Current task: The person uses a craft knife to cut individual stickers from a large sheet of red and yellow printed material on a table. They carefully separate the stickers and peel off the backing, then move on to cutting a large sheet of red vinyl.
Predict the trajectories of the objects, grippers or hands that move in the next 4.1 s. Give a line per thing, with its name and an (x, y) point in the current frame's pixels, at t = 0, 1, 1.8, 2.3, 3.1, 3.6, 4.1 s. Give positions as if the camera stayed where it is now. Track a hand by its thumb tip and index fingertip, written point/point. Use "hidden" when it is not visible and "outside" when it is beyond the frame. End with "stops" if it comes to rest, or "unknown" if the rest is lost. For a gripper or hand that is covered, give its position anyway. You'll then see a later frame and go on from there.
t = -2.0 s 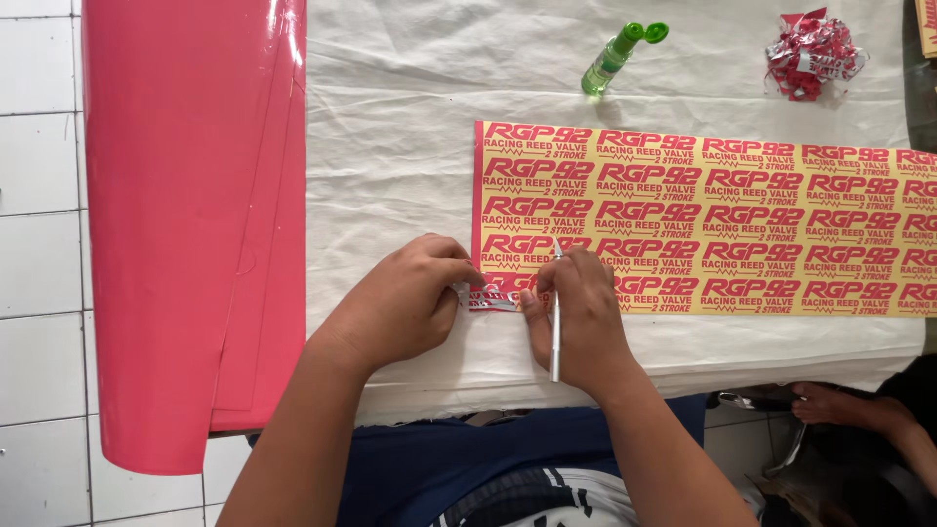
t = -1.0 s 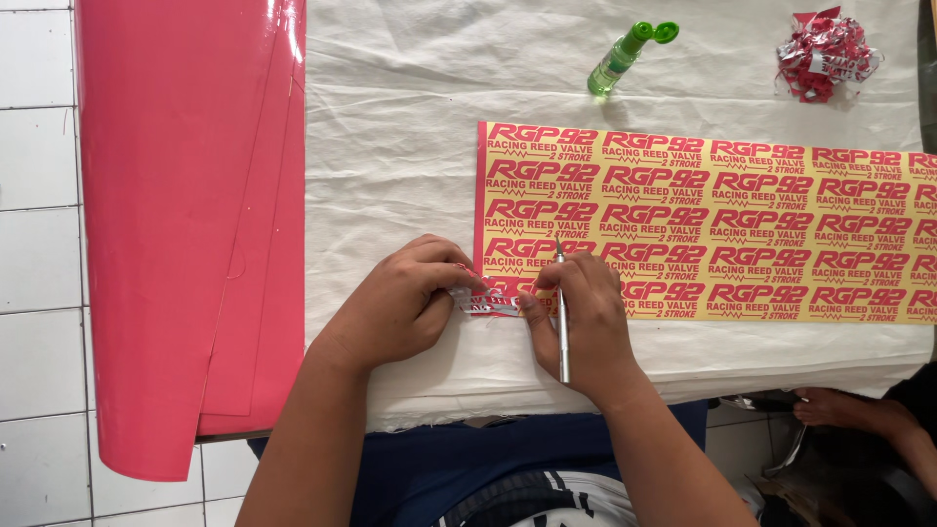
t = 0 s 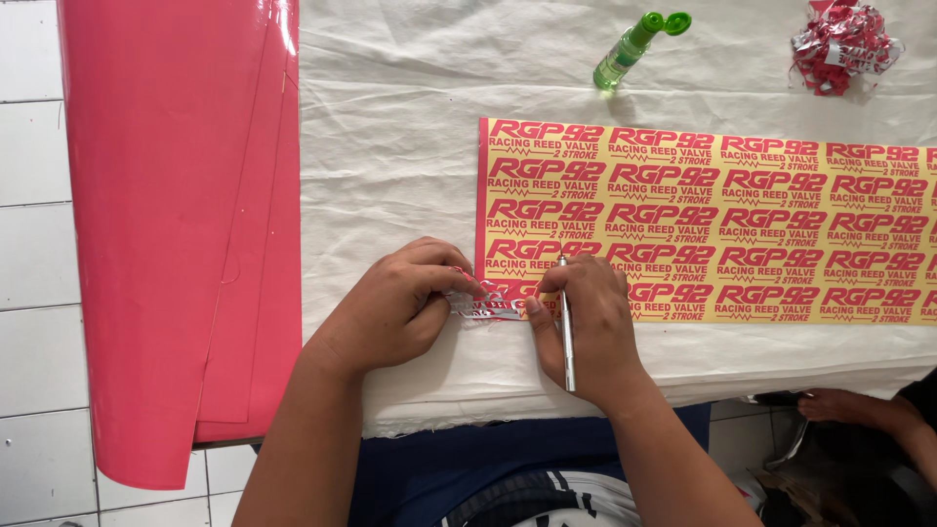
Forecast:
silver craft knife: (567, 322) (597, 353) (603, 350) (599, 349) (614, 348) (597, 357) (560, 309)
right hand: (530, 299)/(543, 295) (547, 325)/(556, 331) (554, 323)/(564, 335) (550, 323)/(561, 334) (566, 321)/(567, 330) (548, 333)/(559, 340) (528, 297)/(539, 283)

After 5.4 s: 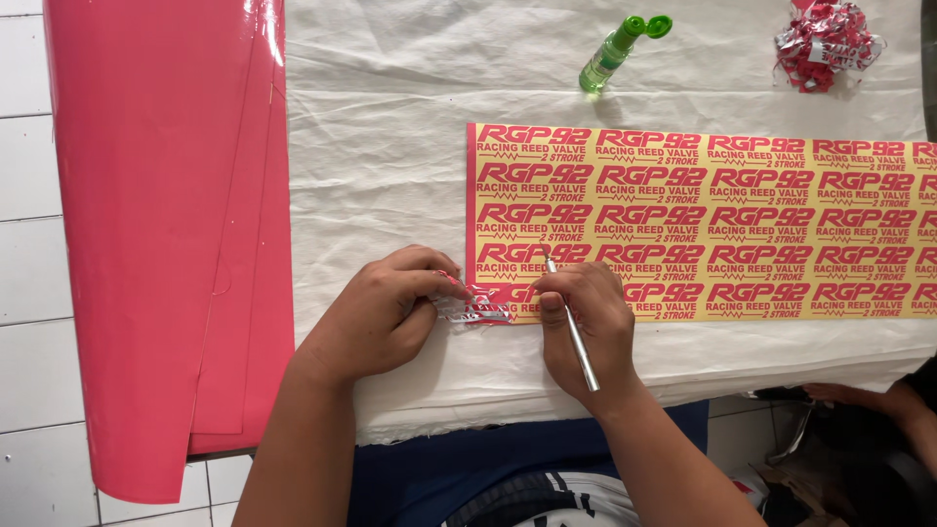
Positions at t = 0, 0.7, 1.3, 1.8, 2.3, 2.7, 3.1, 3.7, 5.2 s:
silver craft knife: (571, 322) (551, 312) stops
right hand: (546, 294)/(530, 290) (511, 295)/(528, 286) (515, 295)/(527, 285) (515, 297)/(526, 286) (514, 299)/(524, 285) (513, 296)/(526, 284) (507, 297)/(524, 280) (511, 305)/(526, 284) (517, 299)/(526, 280)

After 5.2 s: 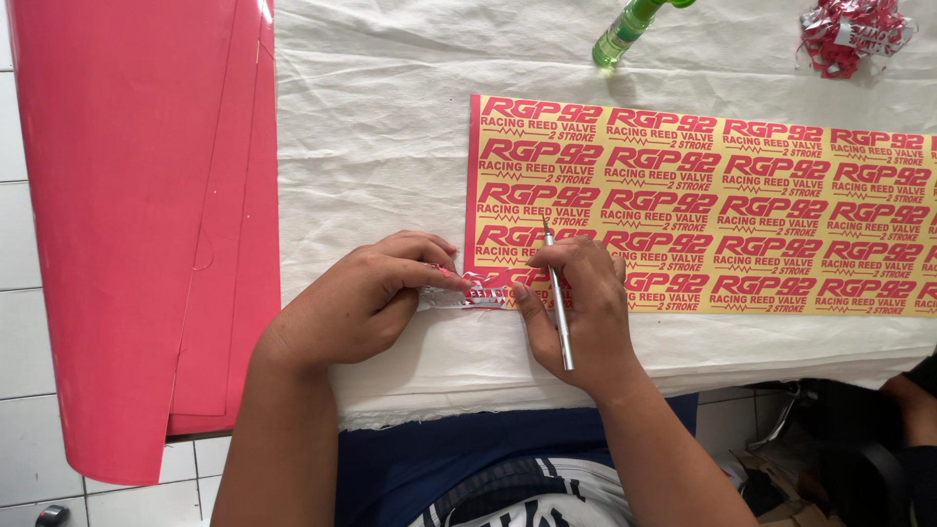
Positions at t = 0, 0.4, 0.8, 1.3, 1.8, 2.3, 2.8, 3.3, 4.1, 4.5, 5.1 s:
left hand: (406, 284)/(463, 291) (404, 283)/(463, 292) (403, 282)/(466, 290) (403, 279)/(464, 292) (400, 278)/(464, 290) (401, 274)/(466, 287) (411, 276)/(466, 287) (417, 274)/(459, 299) (413, 272)/(446, 303) stops

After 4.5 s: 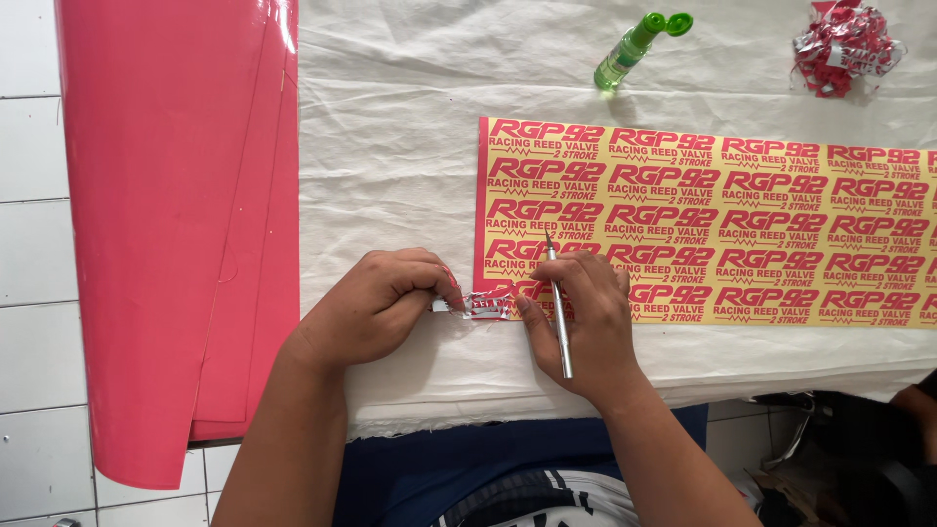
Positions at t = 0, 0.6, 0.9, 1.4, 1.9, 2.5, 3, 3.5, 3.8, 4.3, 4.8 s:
silver craft knife: (558, 306) (559, 305) (559, 305) (559, 305) (555, 309) (541, 315) (592, 327) (546, 315) (588, 335) (591, 358) (585, 357)
right hand: (522, 296)/(533, 279) (521, 298)/(533, 280) (522, 298)/(534, 280) (524, 297)/(532, 279) (521, 298)/(534, 279) (509, 300)/(518, 288) (571, 288)/(535, 291) (522, 292)/(523, 282) (555, 298)/(539, 281) (544, 330)/(545, 331) (541, 328)/(539, 330)

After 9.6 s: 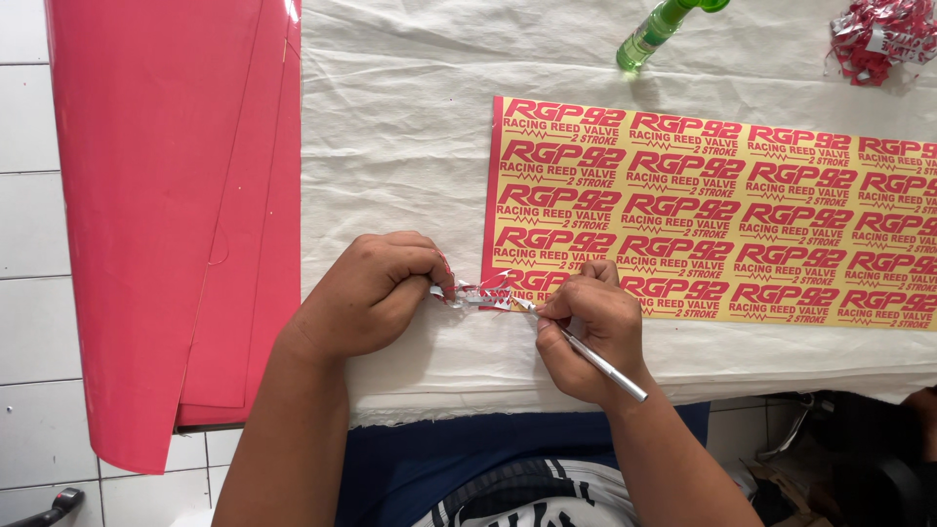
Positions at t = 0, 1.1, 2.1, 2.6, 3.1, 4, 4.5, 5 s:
silver craft knife: (584, 351) (569, 312) (560, 300) (555, 298) (547, 297) (550, 301) (552, 303) (542, 306)
right hand: (545, 320)/(545, 326) (526, 292)/(542, 290) (526, 284)/(540, 286) (521, 284)/(536, 281) (516, 285)/(532, 284) (517, 290)/(533, 288) (518, 293)/(536, 289) (516, 290)/(526, 288)

